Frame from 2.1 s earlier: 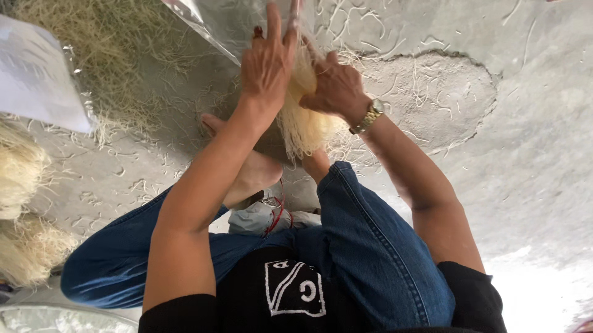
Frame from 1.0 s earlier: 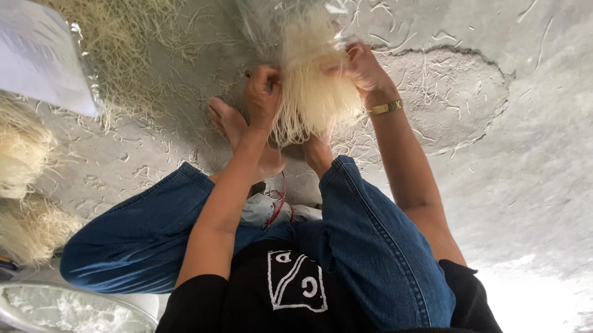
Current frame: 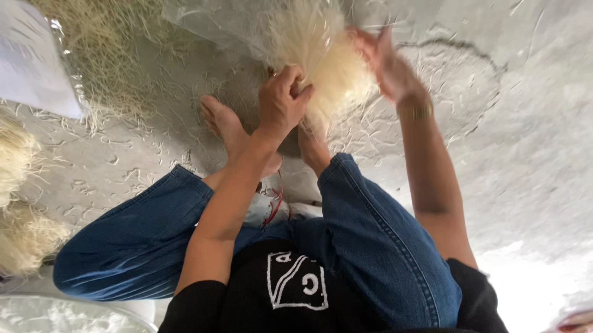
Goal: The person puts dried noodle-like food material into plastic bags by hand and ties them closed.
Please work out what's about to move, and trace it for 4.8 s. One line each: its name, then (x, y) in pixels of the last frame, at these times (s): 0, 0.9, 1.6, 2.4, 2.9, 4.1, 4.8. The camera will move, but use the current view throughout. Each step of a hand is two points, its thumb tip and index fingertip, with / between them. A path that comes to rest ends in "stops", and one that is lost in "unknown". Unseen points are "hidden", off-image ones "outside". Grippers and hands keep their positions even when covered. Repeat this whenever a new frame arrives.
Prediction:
bundle of pale dried noodles: (321, 57) (289, 50) (308, 46) (293, 31) (298, 3) (298, 91) (258, 145)
clear plastic bag: (273, 30) (260, 29) (295, 28) (286, 25) outside (291, 86) (259, 147)
left hand: (311, 88)/(301, 87) (326, 31)/(321, 41) (291, 79)/(285, 81) (287, 67)/(282, 69) (289, 27)/(279, 27) (265, 100)/(262, 93) (186, 112)/(180, 134)
right hand: (358, 44)/(351, 28) (306, 91)/(341, 57) (308, 111)/(321, 71) (330, 81)/(332, 24) (316, 31)/outside (331, 93)/(331, 86) (343, 133)/(344, 133)

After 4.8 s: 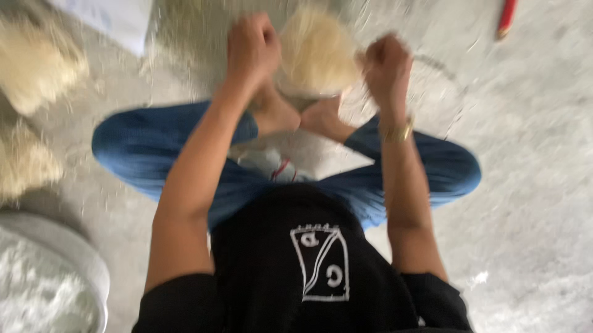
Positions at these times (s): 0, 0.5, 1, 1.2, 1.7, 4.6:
bundle of pale dried noodles: (315, 54) (313, 42) (313, 56) (307, 42) (295, 80) (302, 43)
clear plastic bag: (315, 56) (314, 42) (315, 58) (309, 41) (295, 77) (306, 44)
left hand: (267, 26)/(263, 34) (272, 36)/(278, 21) (265, 56)/(287, 17) (272, 30)/(283, 6) (270, 79)/(289, 53) (275, 41)/(279, 34)
right hand: (382, 37)/(376, 53) (367, 60)/(359, 66) (371, 61)/(350, 56) (361, 61)/(342, 59) (303, 53)/(302, 62) (331, 68)/(330, 85)

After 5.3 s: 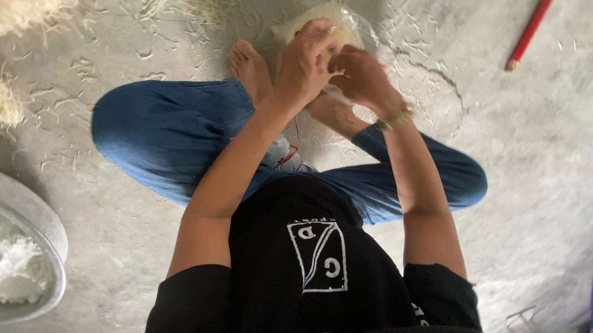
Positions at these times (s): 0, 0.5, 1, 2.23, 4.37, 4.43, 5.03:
bundle of pale dried noodles: (329, 32) (314, 69) (315, 45) (321, 54) outside outside (219, 48)
clear plastic bag: (334, 32) (315, 72) (312, 60) (323, 55) outside outside (218, 42)
left hand: (322, 58)/(334, 58) (305, 104)/(305, 100) (312, 69)/(315, 53) unknown
right hand: (332, 76)/(331, 79) (353, 91)/(348, 95) (305, 124)/(304, 127) (395, 49)/(386, 55) unknown

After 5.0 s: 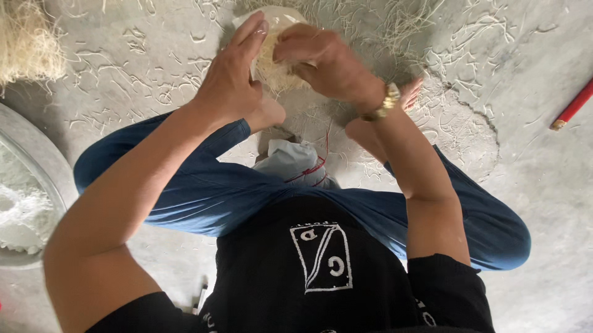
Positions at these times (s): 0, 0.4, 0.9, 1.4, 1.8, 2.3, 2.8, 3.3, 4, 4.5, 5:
bundle of pale dried noodles: (276, 57) (284, 49) (279, 47) (296, 49) (307, 65) (393, 106) (395, 97) (383, 95) stops
clear plastic bag: (276, 52) (281, 46) (279, 43) (296, 49) (312, 65) (394, 112) (394, 104) (383, 101) stops
left hand: (256, 86)/(266, 29) (247, 80)/(272, 22) (255, 51)/(257, 51) (251, 55)/(264, 43) (246, 62)/(279, 32) (337, 98)/(375, 72) (400, 120)/(394, 116) (393, 111)/(395, 113) (390, 114)/(400, 110) (385, 112)/(393, 115) (392, 111)/(393, 113)
right hand: (286, 71)/(286, 71) (323, 44)/(319, 54) (315, 48)/(292, 28) (328, 54)/(310, 31) (372, 75)/(374, 86) (445, 127)/(435, 142) (436, 139)/(436, 141) (407, 138)/(403, 140) (415, 125)/(408, 123) (404, 125)/(401, 133) (416, 124)/(410, 130)

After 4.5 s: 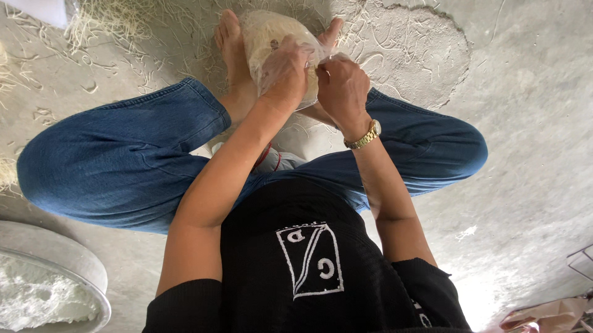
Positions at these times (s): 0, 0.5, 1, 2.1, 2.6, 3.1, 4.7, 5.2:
bundle of pale dried noodles: (280, 50) (280, 51) (280, 48) (279, 49) (287, 53) (288, 44) (262, 61) (264, 71)
clear plastic bag: (283, 57) (283, 58) (283, 55) (283, 53) (289, 53) (288, 44) (259, 60) (260, 69)
left hand: (299, 68)/(309, 67) (306, 63)/(309, 64) (309, 65)/(312, 60) (304, 79)/(323, 69) (219, 53)/(224, 55) (229, 40)/(232, 18) (205, 63)/(197, 45) (232, 65)/(209, 32)
right hand: (324, 72)/(325, 82) (328, 68)/(326, 78) (321, 68)/(325, 69) outside/(366, 23) (362, 69)/(364, 70) (369, 52)/(361, 53) (288, 30)/outside (264, 60)/(272, 29)

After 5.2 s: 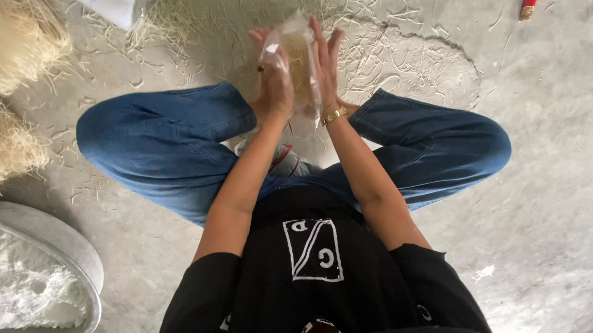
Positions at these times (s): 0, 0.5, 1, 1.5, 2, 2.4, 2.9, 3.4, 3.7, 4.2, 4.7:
bundle of pale dried noodles: (298, 67) (308, 72) (305, 45) (311, 50) (304, 44) (316, 43) (315, 38) (321, 42) (313, 46) (315, 49) (310, 46)
clear plastic bag: (295, 65) (308, 68) (305, 44) (311, 50) (304, 42) (315, 40) (317, 37) (321, 40) (313, 43) (315, 45) (310, 44)
left hand: (272, 54)/(257, 26) (270, 84)/(266, 52) (253, 47)/(258, 45) (275, 71)/(255, 75) (289, 84)/(266, 23) (303, 50)/(318, 19) (329, 54)/(338, 29) (306, 9)/(312, 43) (317, 25)/(330, 13) (319, 41)/(321, 42) (332, 48)/(330, 59)
right hand: (300, 55)/(312, 28) (351, 68)/(351, 33) (367, 46)/(365, 58) (370, 54)/(373, 53) (330, 35)/(328, 43) (333, 40)/(329, 10) (346, 21)/(340, 28) (347, 33)/(339, 40) (322, 50)/(322, 33) (334, 33)/(330, 33) (329, 36)/(321, 45)

